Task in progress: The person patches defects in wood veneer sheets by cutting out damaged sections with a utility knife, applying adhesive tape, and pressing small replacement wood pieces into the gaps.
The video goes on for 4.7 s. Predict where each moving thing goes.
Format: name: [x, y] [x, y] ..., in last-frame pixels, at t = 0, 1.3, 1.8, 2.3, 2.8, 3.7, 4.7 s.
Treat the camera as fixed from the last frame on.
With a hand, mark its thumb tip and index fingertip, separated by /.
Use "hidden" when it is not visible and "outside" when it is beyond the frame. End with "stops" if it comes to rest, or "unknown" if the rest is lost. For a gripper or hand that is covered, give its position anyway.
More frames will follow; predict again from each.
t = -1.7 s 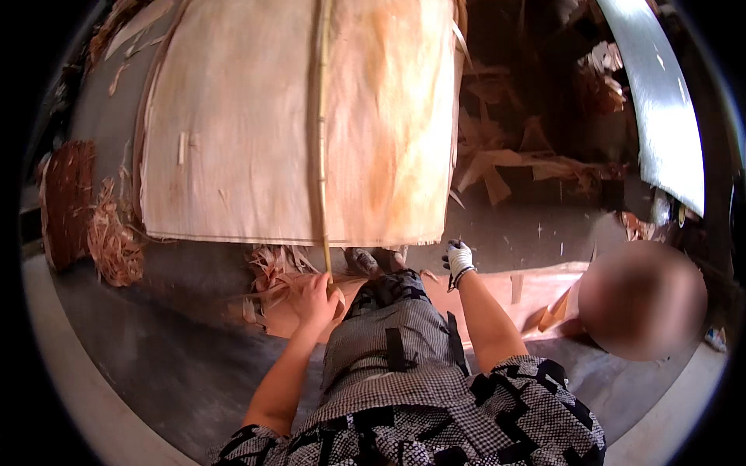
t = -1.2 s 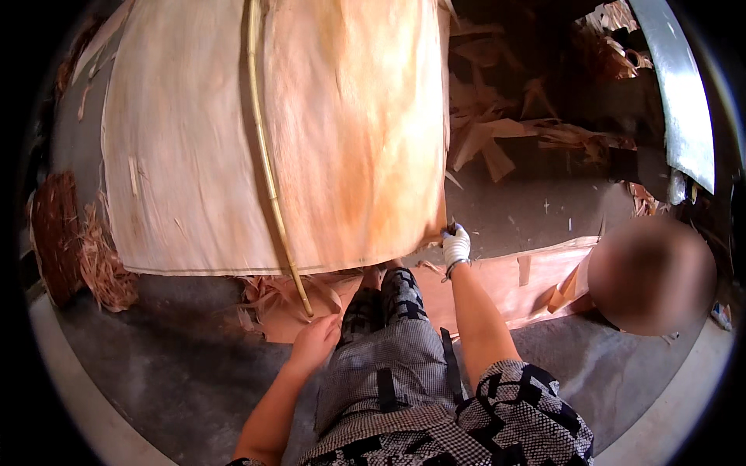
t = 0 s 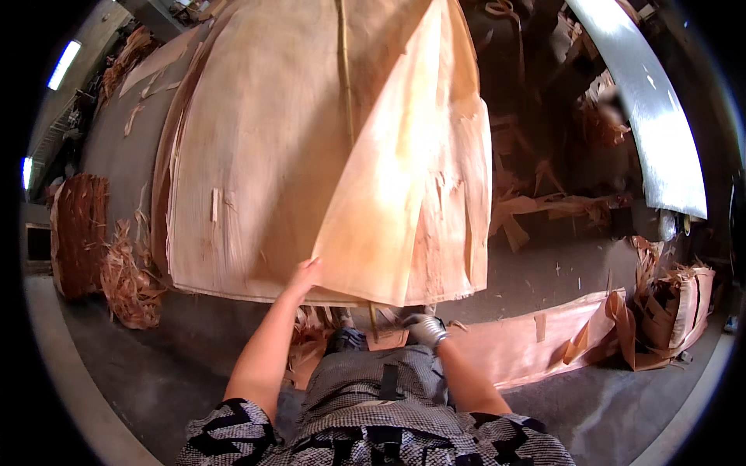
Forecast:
large cracked veneer sheet: [326, 163] [197, 187] [267, 183] [549, 165] [673, 129] [691, 132] [685, 127]
black utility knife: hidden [381, 386] [468, 423] [601, 393] [696, 302] [710, 230] hidden
left hand: [320, 258]/[326, 263] [204, 288]/[214, 282] [263, 321]/[272, 319] [385, 300]/[393, 300] [553, 233]/[559, 239] [660, 197]/[659, 198] [637, 204]/[629, 202]
right hand: [407, 320]/[405, 318] [382, 330]/[388, 334] [491, 382]/[493, 387] [623, 357]/[622, 362] [707, 277]/[707, 283] [711, 208]/[712, 212] [696, 214]/[697, 220]

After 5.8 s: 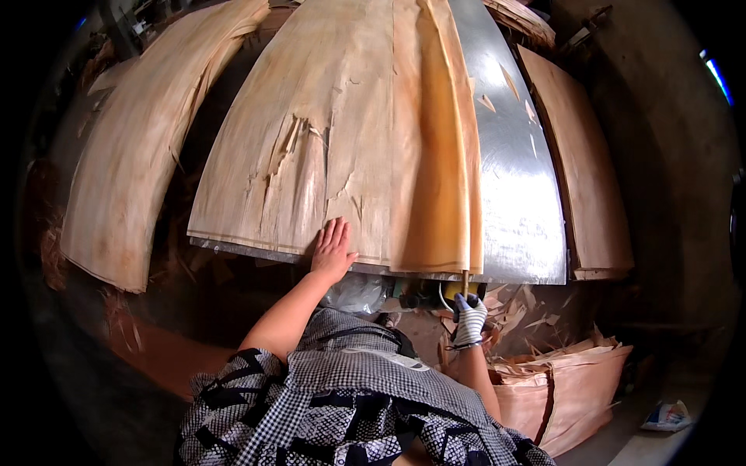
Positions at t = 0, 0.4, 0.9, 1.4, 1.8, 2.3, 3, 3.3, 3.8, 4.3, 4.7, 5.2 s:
long bamboo stick: [465, 283] [517, 286] [549, 181] [475, 139] [467, 138] stops
large cracked veneer sheet: [356, 134] [365, 138] [393, 125] stops
pinkish veneer patch piece: hidden hidden hidden hidden hidden hidden [548, 452] [549, 454] [562, 457] [535, 410] [506, 411] [480, 442]
left hand: [355, 253]/[347, 223] [348, 256]/[341, 223] [336, 236]/[332, 212] [317, 196]/[304, 177] [311, 219]/[305, 194] [381, 289]/[395, 268] [439, 371]/[453, 364] [453, 376]/[460, 370] [493, 411]/[497, 398] [538, 398]/[540, 395] [493, 405]/[505, 400] [388, 426]/[397, 422]
right hand: [458, 294]/[459, 297] [509, 298]/[508, 304] [536, 330]/[535, 334] [459, 321]/[459, 329] [478, 266]/[482, 265] [449, 379]/[448, 381] [475, 449]/[478, 448] [481, 458]/[484, 460] [494, 452]/[497, 452] [501, 459]/[506, 454] [518, 420]/[521, 410] [483, 444]/[483, 441]

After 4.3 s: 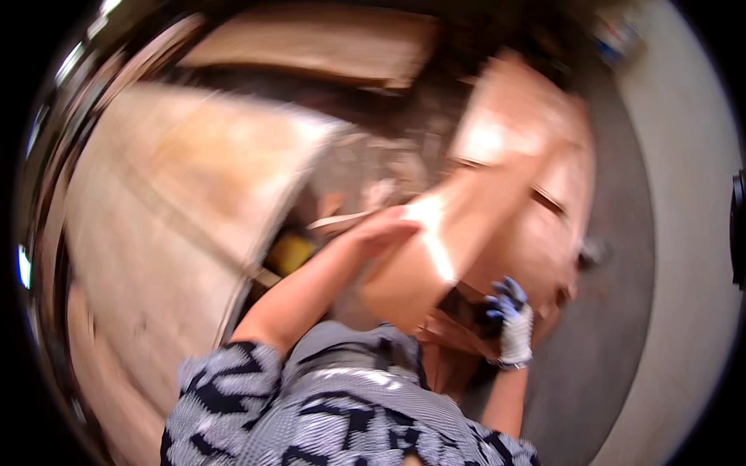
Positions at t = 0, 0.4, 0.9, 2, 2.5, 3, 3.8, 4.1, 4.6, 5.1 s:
pinkish veneer patch piece: [449, 233] [382, 297] [408, 344] [304, 414] [215, 459] [184, 433] [139, 339] [137, 302] [171, 313] [181, 316]
black utility knife: hidden hidden [451, 345] [320, 457] outside outside [219, 429] [173, 387] [168, 373] [201, 429]
left hand: [424, 228]/[429, 220] [343, 320]/[366, 292] [357, 402]/[367, 389] [308, 434]/[280, 409] [189, 460]/[185, 456] [136, 447]/[134, 444] [84, 311]/[83, 307] [72, 264]/[73, 257] [102, 267]/[102, 255] [154, 318]/[151, 298]
right hand: [505, 298]/[507, 283] [455, 257]/[450, 244] [456, 317]/[457, 312] [301, 452]/[304, 443] outside [262, 444]/[266, 449] [218, 430]/[221, 420] [176, 370]/[176, 370] [171, 354]/[171, 355] [205, 416]/[207, 416]

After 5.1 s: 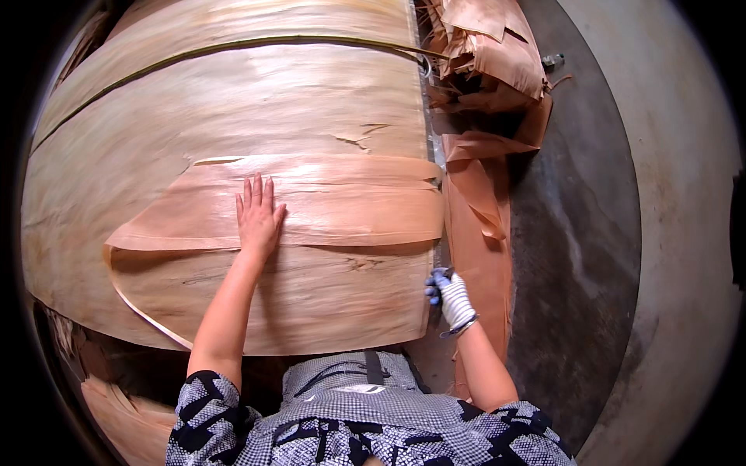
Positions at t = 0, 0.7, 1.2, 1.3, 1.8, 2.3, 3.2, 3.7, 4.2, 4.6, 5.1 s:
black utility knife: [437, 297] [447, 263] [437, 191] [426, 176] [420, 228] [451, 180] [458, 228] [382, 200] [183, 215] [308, 240] [443, 237]
left hand: [284, 204]/[269, 177] [386, 194]/[379, 165] [423, 197]/[418, 170] [419, 193]/[415, 167] [412, 190]/[414, 167] [415, 190]/[415, 166] [419, 189]/[419, 164] [273, 204]/[258, 182] [171, 220]/[157, 207] [168, 220]/[158, 206] [289, 202]/[275, 178]
right hand: [434, 270]/[432, 271] [451, 233]/[457, 235] [437, 196]/[439, 192] [426, 184]/[431, 184] [426, 234]/[426, 237] [446, 191]/[453, 177] [460, 243]/[460, 231] [380, 213]/[381, 212] [195, 218]/[201, 212] [317, 239]/[318, 236] [458, 236]/[457, 235]

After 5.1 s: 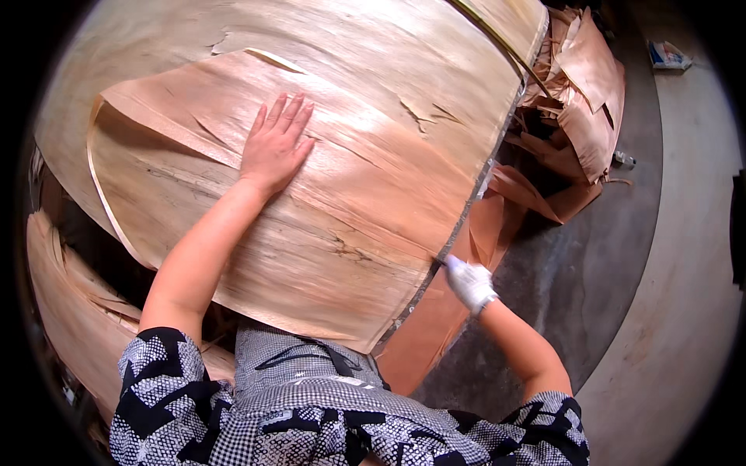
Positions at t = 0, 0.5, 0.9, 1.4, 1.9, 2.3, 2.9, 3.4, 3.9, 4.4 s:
black utility knife: [441, 262] [352, 208] [182, 95] [280, 80] [339, 105] [474, 199] [403, 217] [405, 213] [415, 191] [416, 207]
long curled veneer offcut: hidden hidden hidden hidden hidden hidden hidden [151, 73] [91, 256] hidden
left hand: [308, 139]/[306, 104] [245, 101]/[245, 79] [199, 110]/[173, 63] [258, 87]/[273, 43] [289, 111]/[307, 81] [285, 109]/[304, 82] [174, 104]/[185, 58] [84, 110]/[86, 99] [74, 256]/[64, 256] [263, 260]/[274, 233]
right hand: [455, 271]/[454, 268] [359, 210]/[359, 199] [213, 97]/[218, 92] [303, 86]/[313, 85] [355, 111]/[359, 117] [477, 219]/[480, 217] [404, 223]/[410, 213] [408, 220]/[416, 215] [412, 198]/[418, 202] [448, 244]/[457, 234]

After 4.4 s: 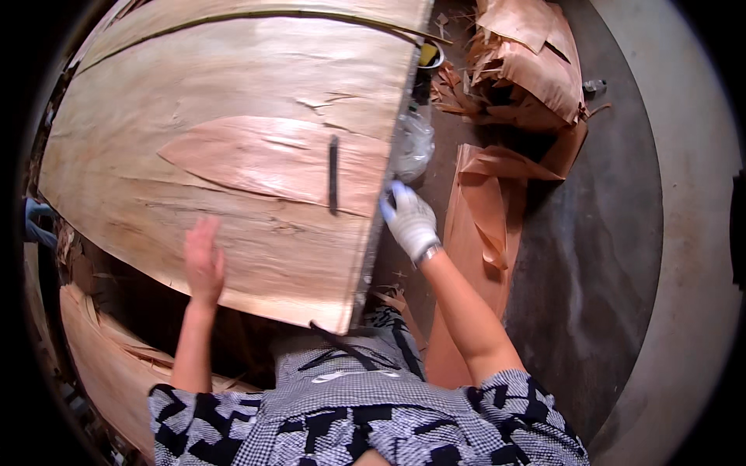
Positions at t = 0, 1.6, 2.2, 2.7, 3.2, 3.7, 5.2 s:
white adhesive tape strip: hidden hidden hidden hidden [428, 20] [247, 26] [231, 123]
left hand: [218, 247]/[219, 218] [477, 103]/[473, 106] [432, 80]/[414, 69] [447, 84]/[426, 69] [431, 25]/[433, 31] [206, 142]/[190, 141] [232, 142]/[216, 141]
right hand: [386, 205]/[394, 194] [494, 105]/[491, 106] [424, 63]/[428, 64] [550, 44]/[551, 47] [434, 5]/[422, 13] [249, 15]/[248, 20] [234, 116]/[240, 116]

